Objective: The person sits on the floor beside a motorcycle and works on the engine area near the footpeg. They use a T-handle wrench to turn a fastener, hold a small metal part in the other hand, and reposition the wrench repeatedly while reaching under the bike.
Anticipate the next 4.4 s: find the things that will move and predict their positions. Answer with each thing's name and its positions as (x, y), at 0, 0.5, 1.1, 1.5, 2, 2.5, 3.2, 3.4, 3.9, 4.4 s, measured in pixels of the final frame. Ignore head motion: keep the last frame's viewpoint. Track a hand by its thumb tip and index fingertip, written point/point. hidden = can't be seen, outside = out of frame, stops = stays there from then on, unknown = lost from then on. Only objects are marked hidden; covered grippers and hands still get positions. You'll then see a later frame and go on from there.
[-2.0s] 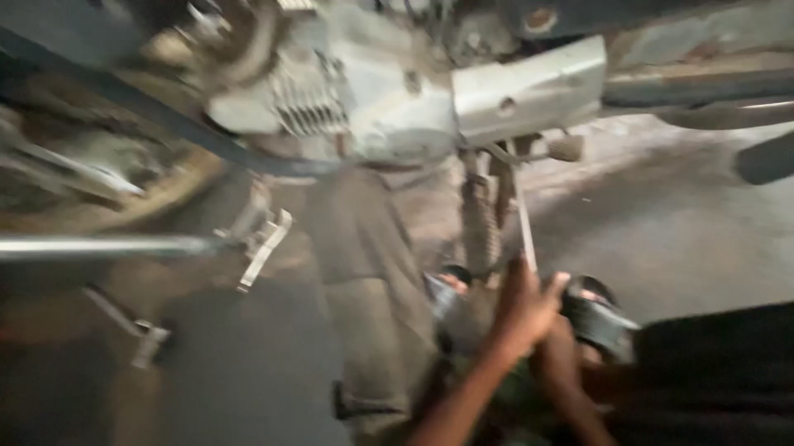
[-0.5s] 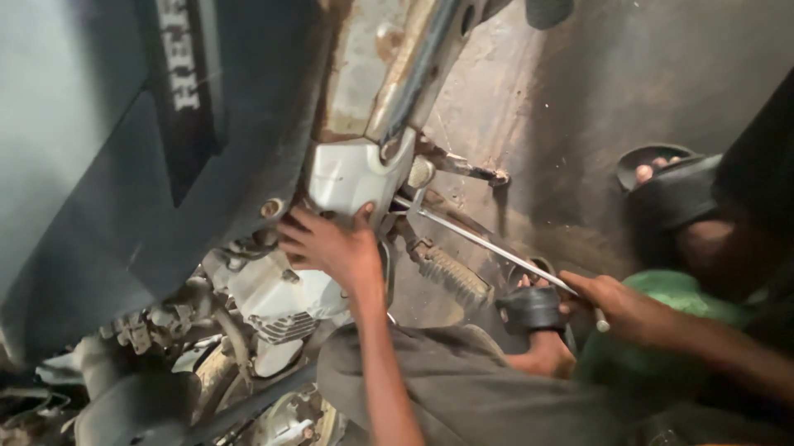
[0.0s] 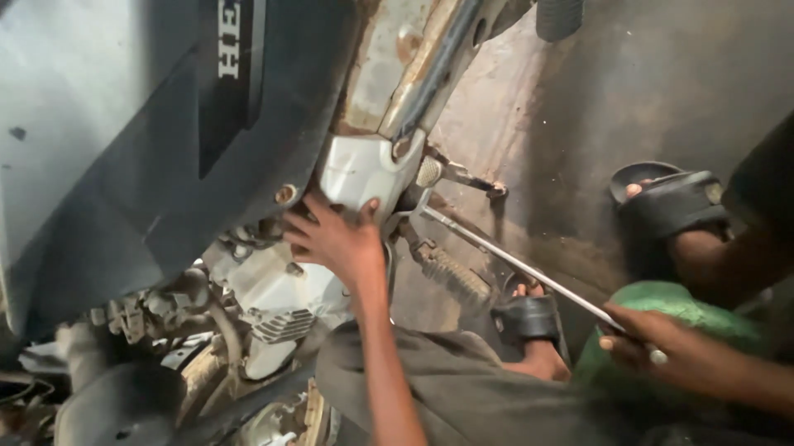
steel T-handle wrench: (536, 274) (540, 261) (464, 266) (482, 265) (490, 257) (468, 265) (473, 257) (509, 235) (477, 255) (472, 260)
left hand: (377, 202)/(305, 194) (377, 201)/(307, 187) (369, 197)/(302, 182) (361, 202)/(297, 194) (352, 202)/(295, 194) (353, 210)/(301, 199) (345, 219)/(303, 192) (349, 217)/(307, 188) (335, 218)/(298, 192) (339, 220)/(300, 195)
right hand: (603, 347)/(610, 343) (600, 331)/(615, 332) (497, 330)/(510, 330) (529, 310)/(545, 306) (537, 306)/(553, 308) (504, 308)/(521, 313) (512, 275)/(530, 299) (541, 257)/(549, 290) (527, 312)/(546, 313) (515, 316)/(530, 311)

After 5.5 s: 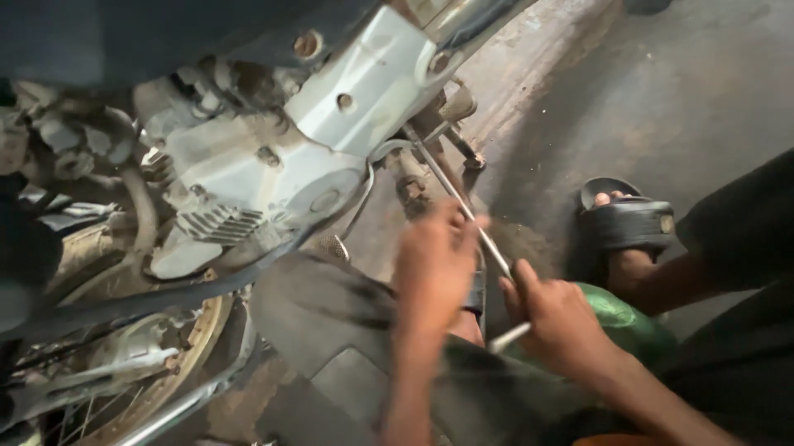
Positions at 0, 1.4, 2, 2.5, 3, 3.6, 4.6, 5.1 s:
steel T-handle wrench: (481, 234) (495, 203) (501, 211) (500, 212) (506, 216) (490, 227) (539, 212) (525, 194)
left hand: (481, 219)/(466, 212) (512, 205)/(509, 196) (499, 203)/(503, 193) (489, 200)/(489, 186) (492, 202)/(488, 186) (482, 197)/(485, 185) (539, 212)/(550, 219) (552, 200)/(538, 197)
right hand: (510, 283)/(522, 291) (577, 286)/(550, 234) (559, 292)/(547, 286) (631, 356)/(623, 318) (630, 366)/(615, 340) (571, 298)/(552, 262) (617, 320)/(605, 273) (604, 232)/(588, 245)

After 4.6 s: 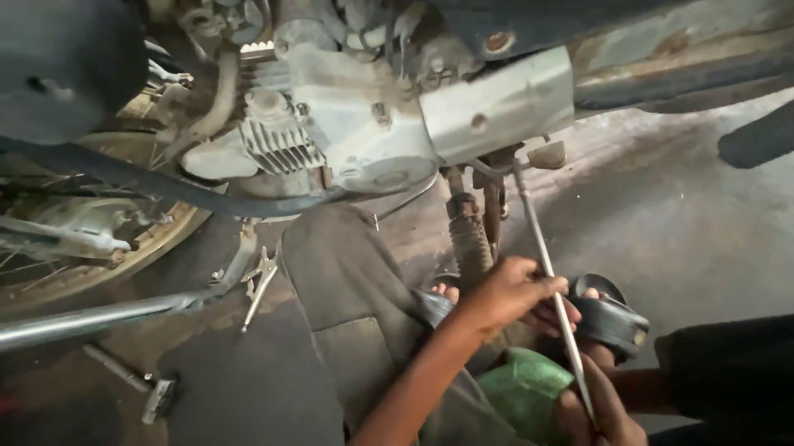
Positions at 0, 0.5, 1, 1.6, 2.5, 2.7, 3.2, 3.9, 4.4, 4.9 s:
steel T-handle wrench: (551, 279) (537, 255) (516, 240) (534, 251) (519, 250) (524, 252) (509, 246) (528, 243) stops
left hand: (557, 281)/(560, 290) (556, 273)/(543, 263) (553, 268)/(528, 261) (572, 269)/(546, 267) (566, 266)/(539, 259) (566, 263)/(532, 263) (563, 264)/(531, 268) (566, 256)/(536, 244) (537, 242)/(545, 249) (539, 250)/(540, 252)
right hand: (566, 400)/(574, 356) (586, 322)/(564, 325) (550, 310)/(534, 311) (569, 320)/(553, 327) (551, 331)/(539, 323) (562, 319)/(541, 326) (533, 317)/(516, 318) (553, 317)/(551, 325) (555, 330)/(558, 310) (644, 362)/(568, 314)

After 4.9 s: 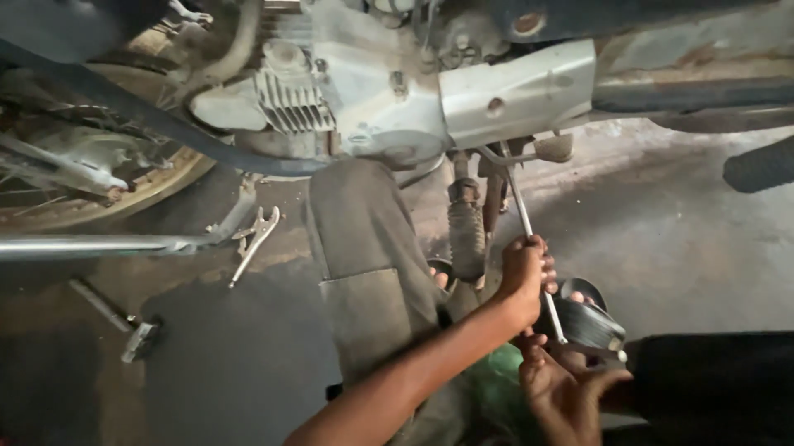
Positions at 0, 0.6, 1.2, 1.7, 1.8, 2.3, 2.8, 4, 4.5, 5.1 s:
steel T-handle wrench: (530, 234) (522, 235) (512, 232) (530, 237) (529, 234) (526, 244) (533, 245) stops
motorcycle gear shift lever: (429, 171) (429, 171) (429, 171) (429, 171) (429, 171) (429, 171) (406, 181) (405, 185) (402, 179) (410, 184)
left hand: (539, 244)/(540, 246) (535, 238)/(537, 250) (529, 233)/(531, 246) (567, 241)/(545, 251) (570, 244)/(546, 252) (559, 274)/(535, 262) (347, 175)/(362, 180) (345, 185)/(355, 194) (346, 179)/(352, 188) (357, 183)/(359, 187)
right hand: (629, 367)/(559, 311) (618, 344)/(534, 316) (603, 336)/(546, 315) (643, 342)/(569, 330) (639, 343)/(568, 328) (612, 332)/(574, 311) (605, 321)/(570, 316) (599, 323)/(568, 301) (601, 327)/(578, 324) (588, 316)/(569, 299)

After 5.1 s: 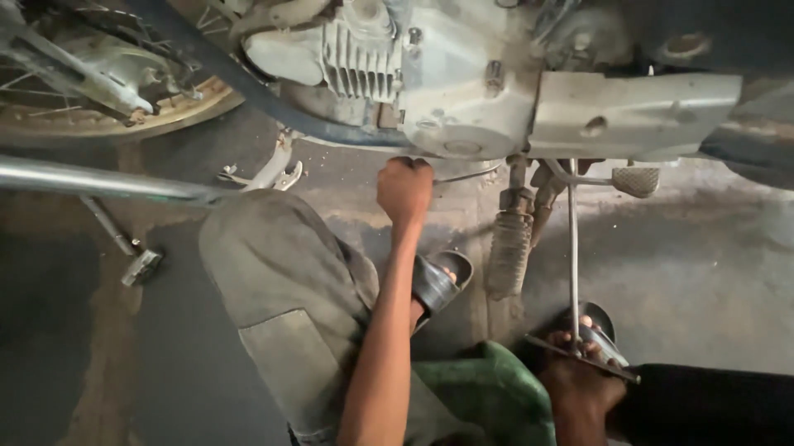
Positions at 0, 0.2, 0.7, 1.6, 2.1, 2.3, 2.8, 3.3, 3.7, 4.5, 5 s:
steel T-handle wrench: (574, 266) (574, 263) (569, 267) (568, 263) (569, 266) (567, 260) (559, 260) (549, 250) stops
motorcycle gear shift lever: (471, 175) (470, 168) (466, 167) (463, 165) (467, 166) (469, 165) (465, 165) (460, 163) (456, 163) (461, 167) (456, 161)
left hand: (416, 161)/(415, 166) (420, 158)/(429, 160) (414, 148)/(418, 163) (404, 151)/(413, 150) (386, 147)/(392, 158) (385, 146)/(391, 157) (386, 161)/(396, 161) (382, 161)/(396, 159) (378, 156)/(390, 156) (390, 148)/(396, 156) (406, 144)/(389, 148)
right hand: (615, 347)/(599, 326) (620, 357)/(600, 339) (620, 355)/(603, 335) (618, 353)/(595, 335) (592, 345)/(583, 338) (604, 352)/(590, 335) (600, 343)/(584, 337) (584, 332)/(571, 326) (593, 351)/(564, 349) (593, 340)/(569, 339) (583, 336)/(563, 334)

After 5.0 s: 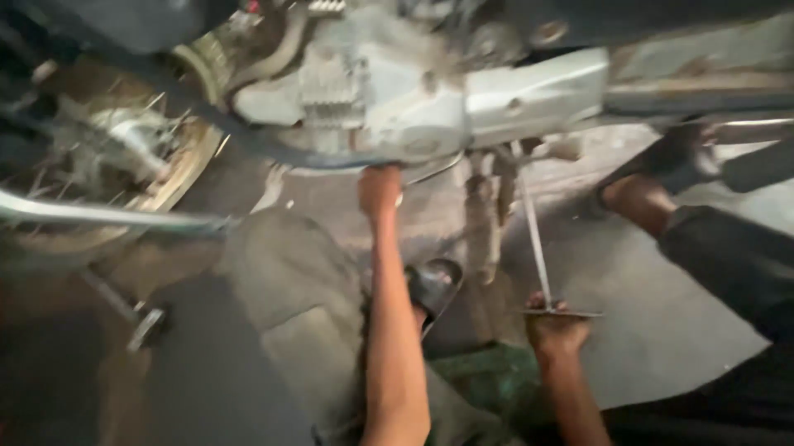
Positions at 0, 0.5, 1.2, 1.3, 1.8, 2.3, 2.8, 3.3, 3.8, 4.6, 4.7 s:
steel T-handle wrench: (536, 238) (522, 238) (528, 234) (530, 236) (523, 235) (517, 233) (518, 234) (521, 239) (518, 241) (518, 233) (515, 230)
left hand: (391, 164)/(378, 171) (396, 158)/(386, 169) (387, 164)/(377, 169) (389, 164)/(377, 171) (386, 165)/(379, 174) (385, 161)/(382, 172) (387, 166)/(379, 173) (387, 164)/(391, 170) (388, 163)/(397, 173) stops
right hand: (580, 303)/(561, 304) (568, 306)/(548, 307) (581, 305)/(558, 306) (580, 308)/(557, 307) (570, 308)/(550, 305) (564, 308)/(542, 305) (560, 302)/(542, 303) (559, 312)/(544, 311) (554, 313)/(538, 311) (561, 302)/(542, 301) (560, 302)/(539, 301)

